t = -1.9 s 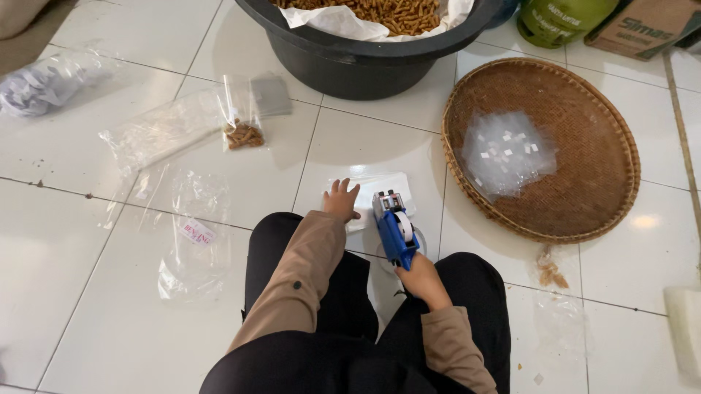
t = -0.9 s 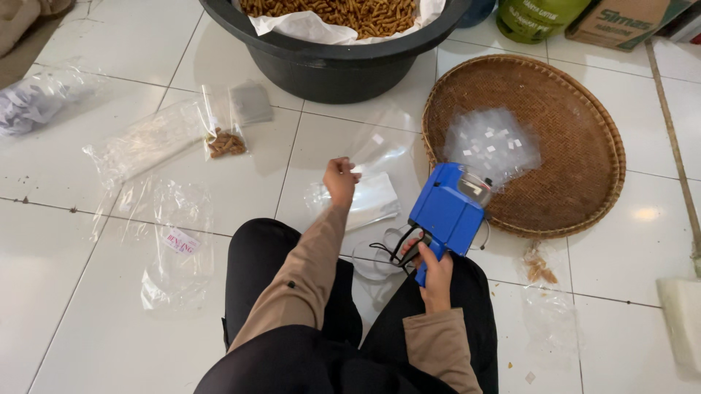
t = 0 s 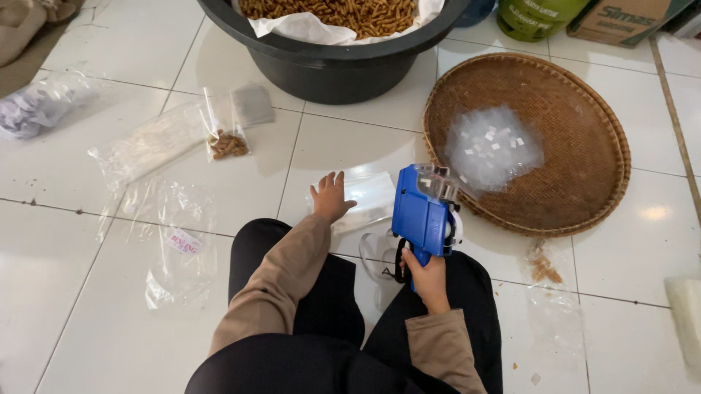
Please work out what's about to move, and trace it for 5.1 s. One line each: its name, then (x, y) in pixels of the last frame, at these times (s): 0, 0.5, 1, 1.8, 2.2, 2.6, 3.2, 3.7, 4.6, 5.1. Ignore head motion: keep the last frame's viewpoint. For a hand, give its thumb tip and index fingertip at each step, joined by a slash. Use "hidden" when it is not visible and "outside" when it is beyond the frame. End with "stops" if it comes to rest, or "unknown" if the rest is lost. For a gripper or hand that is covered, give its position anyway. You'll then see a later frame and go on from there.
blue price label gun: (423, 213) (383, 215) (394, 235) (459, 211) (487, 217) (467, 211) (403, 218) (372, 214) (432, 218) (493, 227)
small clear plastic bag: (361, 198) (361, 198) (361, 198) (353, 134) (449, 147) hidden hidden hidden hidden hidden
small clear plastic bag: hidden hidden hidden hidden hidden (350, 200) (350, 200) (350, 200) (356, 194) (441, 151)
left hand: (357, 203)/(341, 169) (352, 220)/(345, 190) (345, 209)/(329, 181) (339, 164)/(341, 161) (429, 160)/(427, 162) (432, 196)/(405, 159) (350, 215)/(336, 175) (348, 211)/(345, 181) (329, 180)/(331, 179) (410, 154)/(408, 156)
right hand: (405, 250)/(407, 251) (384, 253)/(396, 247) (395, 271)/(397, 274) (436, 243)/(430, 237) (457, 243)/(451, 235) (437, 245)/(436, 236) (397, 257)/(400, 262) (373, 250)/(386, 246) (416, 253)/(414, 250) (449, 249)/(448, 244)

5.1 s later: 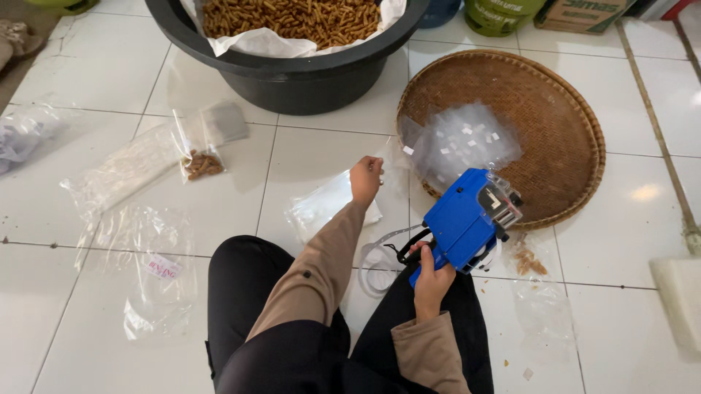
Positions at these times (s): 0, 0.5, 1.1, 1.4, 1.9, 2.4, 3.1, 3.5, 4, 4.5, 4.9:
blue price label gun: (467, 221) (424, 213) (359, 216) (350, 220) (402, 208) (461, 208) (395, 207) (371, 215) (347, 223) (385, 221) (437, 205)
small clear plastic bag: hidden (343, 210) (343, 210) (343, 210) (342, 197) (424, 149) hidden hidden hidden hidden hidden
small clear plastic bag: hidden hidden hidden hidden hidden hidden (332, 207) (332, 207) (332, 207) (329, 206) (307, 139)
left hand: (383, 156)/(382, 158) (356, 195)/(342, 169) (330, 225)/(319, 193) (329, 226)/(319, 193) (304, 186)/(306, 187) (401, 155)/(396, 155) (333, 240)/(324, 185) (322, 216)/(319, 186) (322, 220)/(321, 190) (302, 193)/(302, 194) (313, 171)/(307, 166)
right hand: (426, 247)/(425, 241) (404, 250)/(403, 248) (363, 253)/(375, 248) (357, 255)/(370, 249) (393, 243)/(390, 244) (428, 237)/(426, 231) (386, 246)/(386, 244) (368, 256)/(373, 259) (355, 259)/(367, 253) (383, 259)/(382, 258) (405, 237)/(404, 233)

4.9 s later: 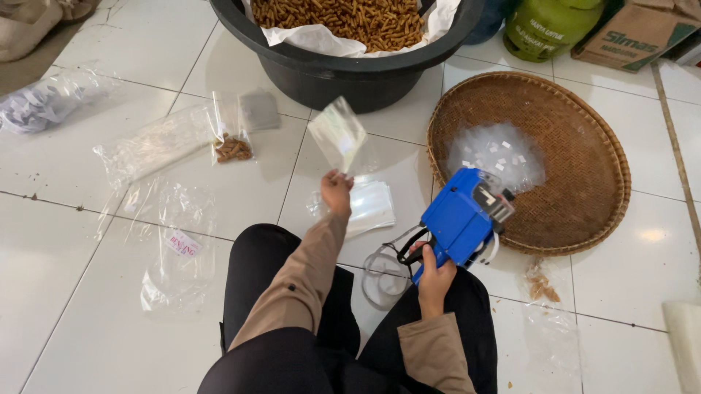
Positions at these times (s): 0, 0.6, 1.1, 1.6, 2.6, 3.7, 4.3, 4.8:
blue price label gun: (463, 218) (474, 225) (389, 222) (364, 222) (446, 224) (396, 223) (371, 220) (387, 241)
small clear plastic bag: (340, 137) (470, 166) hidden hidden hidden hidden hidden hidden
small clear plastic bag: hidden (348, 209) (348, 209) (348, 209) (354, 169) hidden hidden hidden
left hand: (341, 168)/(336, 163) (455, 184)/(431, 166) (335, 210)/(330, 186) (338, 216)/(334, 196) (325, 173)/(331, 185) (339, 211)/(331, 187) (344, 215)/(339, 196) (345, 213)/(328, 194)
right hand: (427, 246)/(426, 241) (435, 251)/(435, 246) (382, 260)/(388, 267) (370, 258)/(382, 252) (421, 253)/(420, 252) (391, 262)/(398, 268) (375, 254)/(388, 249) (392, 276)/(393, 280)

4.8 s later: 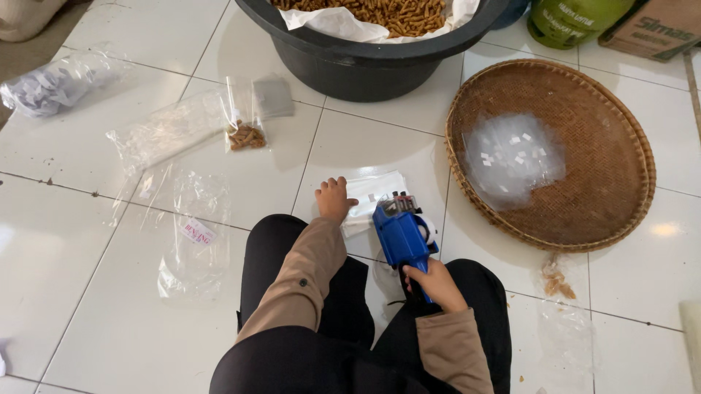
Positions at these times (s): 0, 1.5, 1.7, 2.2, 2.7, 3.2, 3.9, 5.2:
blue price label gun: (402, 233) (494, 210) (486, 211) (406, 208) (387, 206) (399, 233) (514, 224) (386, 208)
small clear plastic bag: (368, 199) (462, 150) (493, 147) hidden hidden hidden hidden hidden
small clear plastic bag: hidden (365, 196) (365, 196) (365, 196) (365, 196) (365, 196) (434, 149) hidden
left hand: (359, 203)/(342, 183) (437, 164)/(434, 165) (455, 161)/(441, 157) (348, 201)/(345, 180) (355, 210)/(357, 184) (348, 203)/(342, 179) (411, 158)/(412, 160) (351, 208)/(349, 190)
right hand: (406, 269)/(407, 272) (463, 242)/(459, 235) (458, 242)/(454, 236) (405, 247)/(409, 253) (395, 242)/(404, 238) (402, 268)/(406, 271) (470, 243)/(471, 237) (391, 245)/(403, 239)

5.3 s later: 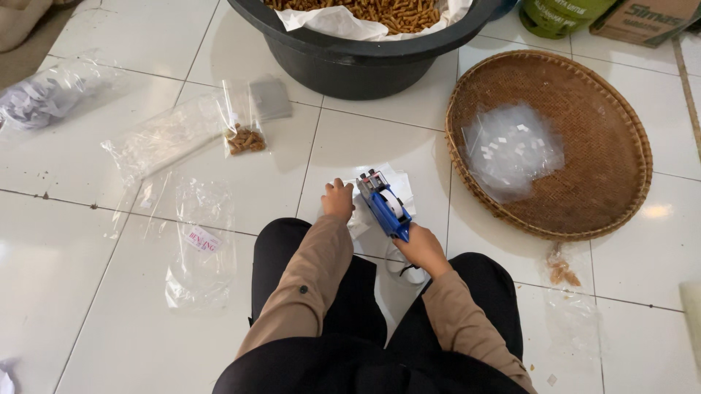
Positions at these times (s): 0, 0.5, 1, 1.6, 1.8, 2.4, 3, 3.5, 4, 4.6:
blue price label gun: (384, 205) (410, 229) (471, 210) (513, 218) (480, 209) (402, 210) (400, 232) (445, 215) (485, 215) (496, 217)
small clear plastic bag: (361, 199) (361, 199) (384, 168) (490, 151) (551, 162) stops
small clear plastic bag: hidden hidden hidden (375, 195) (375, 195) (375, 195) (375, 195) (375, 193) (404, 138) (490, 150)
left hand: (354, 207)/(351, 189) (349, 196)/(341, 183) (354, 162)/(359, 161) (460, 177)/(454, 162) (388, 185)/(388, 167) (359, 208)/(358, 180) (361, 205)/(344, 178) (343, 190)/(328, 178) (373, 155)/(373, 153) (446, 168)/(430, 157)
right hand: (394, 240)/(406, 234) (413, 264)/(412, 267) (451, 239)/(445, 237) (474, 241)/(474, 238) (454, 242)/(452, 242) (404, 247)/(414, 244) (404, 272)/(410, 272) (431, 248)/(428, 247) (453, 240)/(451, 236) (461, 242)/(459, 239)

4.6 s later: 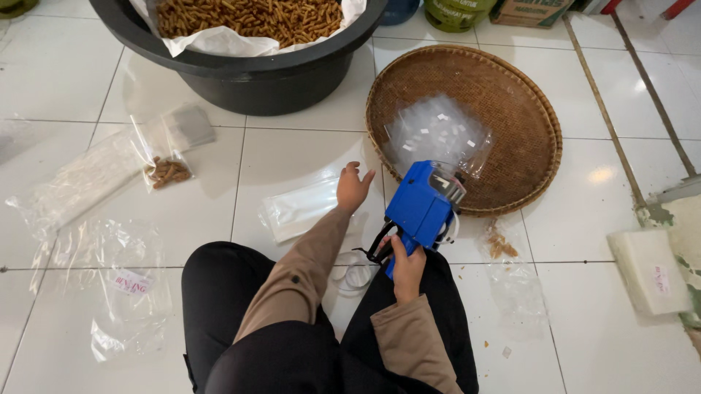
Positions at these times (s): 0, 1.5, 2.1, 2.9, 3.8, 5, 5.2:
blue price label gun: (423, 207) (353, 241) (388, 213) (388, 214) (332, 219) (410, 212) (425, 214)
small clear plastic bag: (303, 209) (303, 209) (304, 160) hidden hidden hidden hidden
small clear plastic bag: hidden hidden hidden (319, 206) (319, 206) (355, 151) (399, 144)
left hand: (373, 169)/(358, 161) (296, 204)/(285, 185) (272, 173)/(275, 169) (332, 180)/(328, 164) (317, 232)/(304, 195) (324, 157)/(327, 158) (372, 150)/(374, 152)
right hand: (395, 237)/(394, 235) (352, 279)/(355, 280) (369, 251)/(365, 250) (372, 253)/(370, 254) (336, 253)/(351, 247) (384, 244)/(382, 241) (395, 245)/(393, 243)

